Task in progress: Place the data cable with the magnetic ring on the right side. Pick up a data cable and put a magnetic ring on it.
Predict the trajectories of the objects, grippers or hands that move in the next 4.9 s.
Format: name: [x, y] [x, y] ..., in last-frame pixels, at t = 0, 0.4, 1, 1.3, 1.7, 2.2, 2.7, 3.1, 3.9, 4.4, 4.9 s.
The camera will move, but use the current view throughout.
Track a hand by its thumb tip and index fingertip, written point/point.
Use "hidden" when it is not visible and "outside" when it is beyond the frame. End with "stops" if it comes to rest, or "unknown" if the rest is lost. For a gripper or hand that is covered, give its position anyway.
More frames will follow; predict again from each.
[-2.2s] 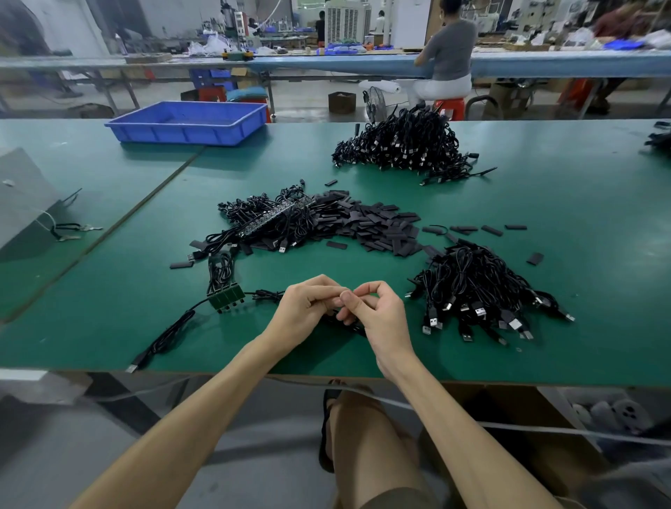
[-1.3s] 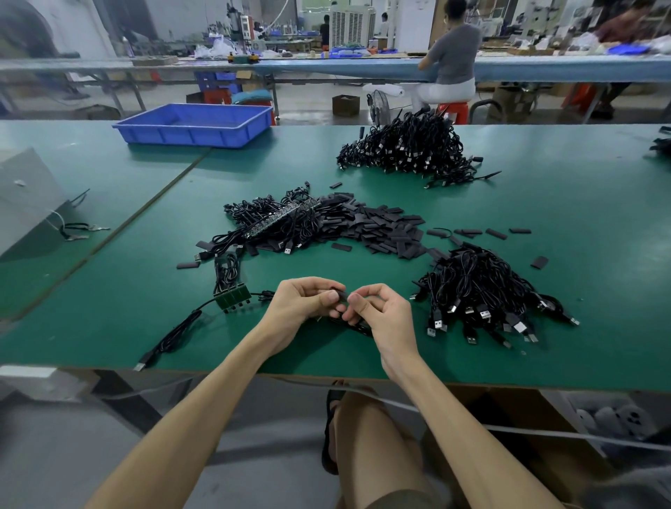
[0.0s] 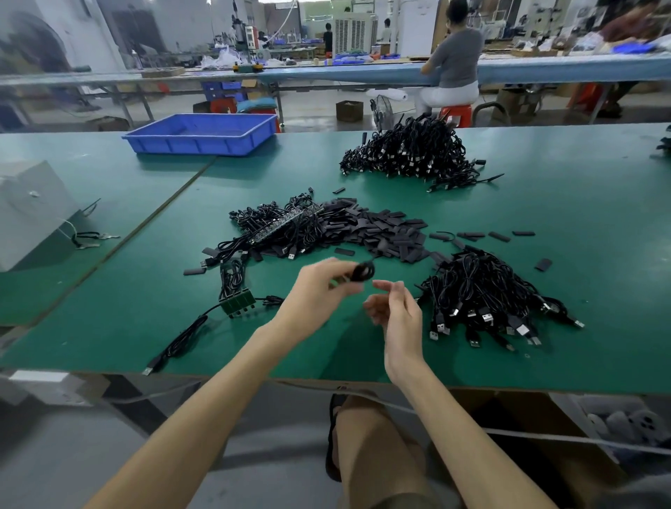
coiled black USB cable: [359, 274] [472, 249] hidden hidden hidden hidden hidden hidden hidden hidden hidden
coiled black USB cable: [273, 301] [273, 301] [273, 301] [273, 301] [306, 314] [368, 304] [372, 303] [369, 305] [366, 261] [358, 298] [366, 310]
green circuit board strip with black cables: [237, 302] [237, 302] [237, 302] [252, 305] [274, 310] [317, 311] [317, 312] hidden hidden [266, 301] [266, 301]
flat black magnetic ring sleeve: [345, 252] [345, 252] [345, 252] [345, 252] [345, 252] [345, 252] [345, 252] [345, 252] [348, 269] [343, 280] [337, 292]
left hand: [358, 287]/[366, 270] [476, 263]/[463, 259] [394, 258]/[392, 252] [268, 293]/[253, 279] [287, 324]/[284, 316] [324, 312]/[325, 313] [329, 312]/[325, 315] [285, 283]/[278, 276] [336, 273]/[338, 263] [337, 300]/[333, 293] [337, 303]/[336, 301]
right hand: [397, 282]/[373, 287] [369, 299]/[363, 305] [364, 291]/[357, 306] [364, 293]/[354, 302] [338, 304]/[338, 307] [335, 315]/[338, 316] [338, 314]/[346, 320] [349, 298]/[345, 296] [345, 297]/[336, 299] [351, 295]/[343, 301] [346, 297]/[349, 301]

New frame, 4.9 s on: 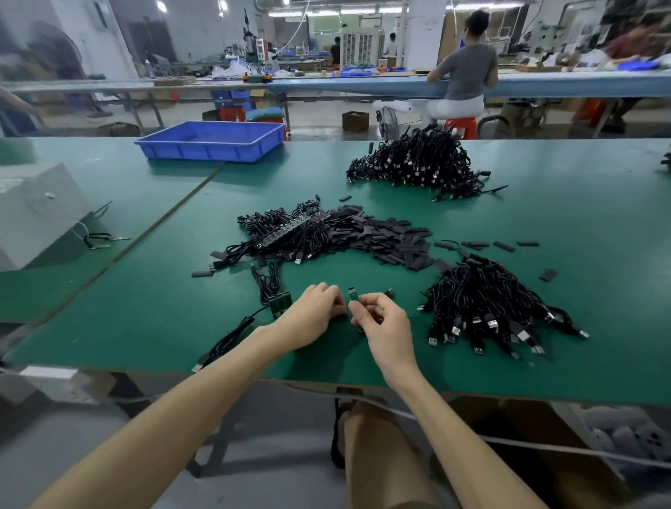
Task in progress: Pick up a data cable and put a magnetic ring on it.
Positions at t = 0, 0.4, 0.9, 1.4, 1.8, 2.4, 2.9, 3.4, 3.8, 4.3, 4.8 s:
flat black magnetic ring sleeve: [343, 296] [338, 308] [332, 306] [339, 312] [331, 315] [329, 315] [331, 315] [325, 305] stops
left hand: [342, 308]/[341, 306] [340, 311]/[334, 304] [340, 317]/[346, 309] [337, 316]/[345, 303] [336, 315]/[343, 303] [336, 318]/[338, 313] [335, 317]/[342, 307] [322, 306]/[329, 304] [327, 307]/[334, 302] stops
right hand: [351, 301]/[354, 306] [353, 300]/[354, 305] [348, 308]/[349, 322] [346, 313]/[360, 325] [345, 314]/[362, 324] [346, 316]/[362, 326] [344, 316]/[360, 326] [343, 307]/[338, 312] [343, 310]/[349, 316] [347, 306]/[352, 314] [342, 310]/[348, 318]

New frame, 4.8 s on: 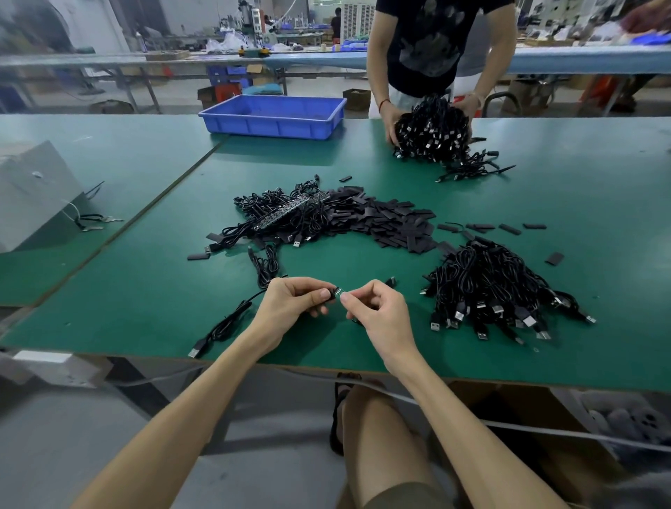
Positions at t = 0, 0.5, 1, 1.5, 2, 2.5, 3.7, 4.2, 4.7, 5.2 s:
flat black magnetic ring sleeve: [328, 293] [326, 295] [328, 300] [337, 298] [341, 302] [338, 299] stops
left hand: [328, 294]/[334, 289] [325, 294]/[332, 290] [329, 300]/[336, 298] [336, 305]/[342, 291] [338, 307]/[341, 311] [330, 299]/[339, 296] [335, 306]/[342, 298] [330, 302]/[335, 297] stops

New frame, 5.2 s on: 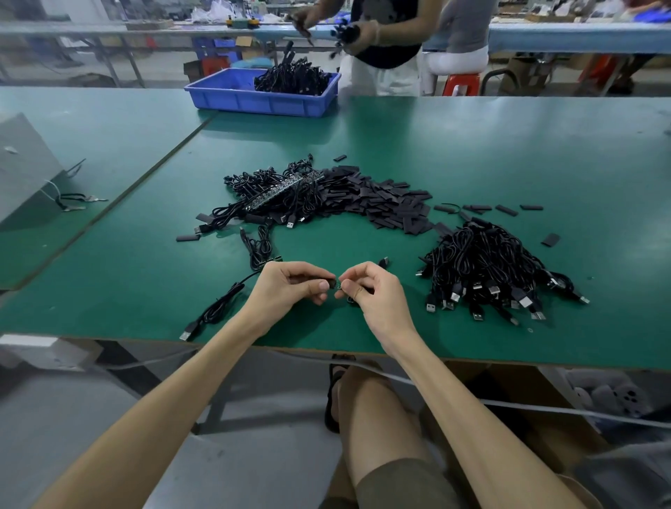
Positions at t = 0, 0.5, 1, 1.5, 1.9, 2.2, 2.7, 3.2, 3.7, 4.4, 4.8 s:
left hand: [328, 286]/[331, 277] [327, 286]/[329, 278] [330, 294]/[331, 282] [324, 289]/[331, 281] [317, 290]/[331, 289] [325, 270]/[329, 296] [322, 272]/[322, 291] [323, 281]/[328, 289] [320, 280]/[328, 290] [327, 284]/[330, 290] [323, 277]/[327, 283]
right hand: [343, 282]/[343, 281] [340, 284]/[339, 284] [340, 283]/[340, 286] [340, 283]/[340, 286] [334, 288]/[336, 291] [340, 286]/[339, 283] [334, 284]/[339, 284] [332, 296]/[338, 299] [330, 294]/[337, 298] [331, 297]/[339, 302] [332, 290]/[335, 286]

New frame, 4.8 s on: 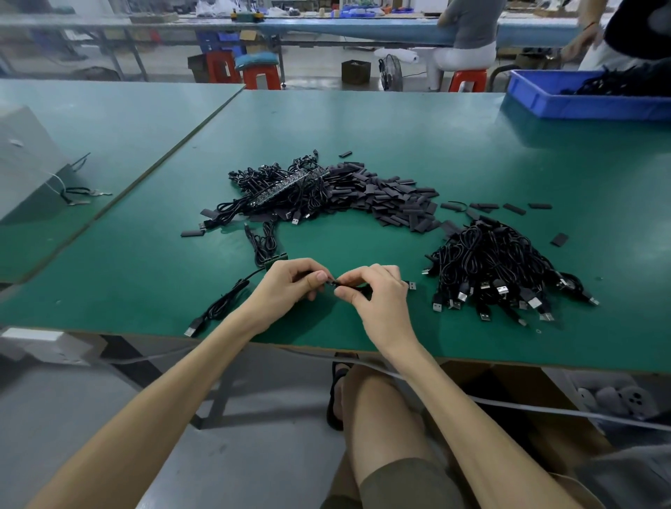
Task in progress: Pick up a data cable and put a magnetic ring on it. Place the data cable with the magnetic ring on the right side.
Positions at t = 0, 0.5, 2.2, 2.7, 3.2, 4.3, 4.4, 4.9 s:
coiled black USB cable: [368, 288] [370, 284] [366, 276] [440, 205] hidden hidden hidden hidden
green circuit board strip with black cables: [275, 260] [275, 260] [275, 260] [275, 260] [275, 260] [328, 284] [327, 284] [318, 282]
flat black magnetic ring sleeve: [329, 280] [332, 283] [388, 236] hidden hidden hidden hidden hidden
left hand: [327, 273]/[331, 280] [329, 277]/[335, 283] [377, 290]/[375, 272] [460, 218]/[444, 222] [433, 221]/[433, 212] [332, 285]/[332, 285] [333, 283]/[331, 284] [324, 279]/[320, 277]
right hand: [336, 286]/[339, 282] [340, 285]/[344, 284] [381, 251]/[374, 260] [372, 266]/[366, 269] [372, 271]/[370, 274] [336, 291]/[342, 290] [337, 291]/[344, 290] [356, 273]/[363, 277]

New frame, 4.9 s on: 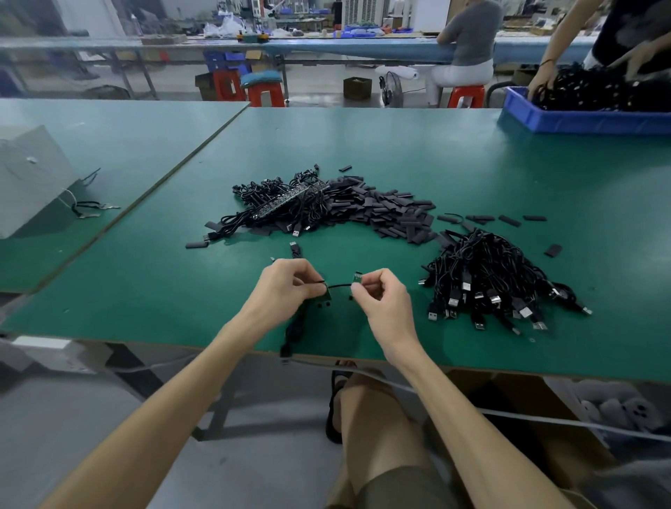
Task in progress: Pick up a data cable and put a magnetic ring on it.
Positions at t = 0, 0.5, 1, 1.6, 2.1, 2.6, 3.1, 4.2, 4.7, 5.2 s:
green circuit board strip with black cables: [318, 292] [281, 258] [329, 288] [358, 313] stops
coiled black USB cable: [298, 264] [326, 269] [348, 282] [360, 275] [365, 274] [369, 260] [369, 260] [359, 274] stops
flat black magnetic ring sleeve: hidden hidden hidden hidden hidden hidden [388, 234] [346, 277] stops
left hand: [323, 289]/[319, 288] [275, 257]/[277, 260] [326, 287]/[323, 283] [347, 288]/[342, 282] [348, 230]/[352, 232] [383, 234]/[383, 228] [390, 238]/[381, 228] [350, 285]/[356, 276] [337, 275]/[345, 269] [336, 280]/[346, 270]
right hand: [354, 283]/[361, 287] [361, 278]/[357, 278] [355, 277]/[357, 275] [349, 280]/[349, 277] [372, 270]/[366, 271] [368, 269]/[361, 271] [365, 268]/[357, 275] [361, 273]/[355, 277] [360, 271]/[357, 280] [363, 271]/[360, 280]

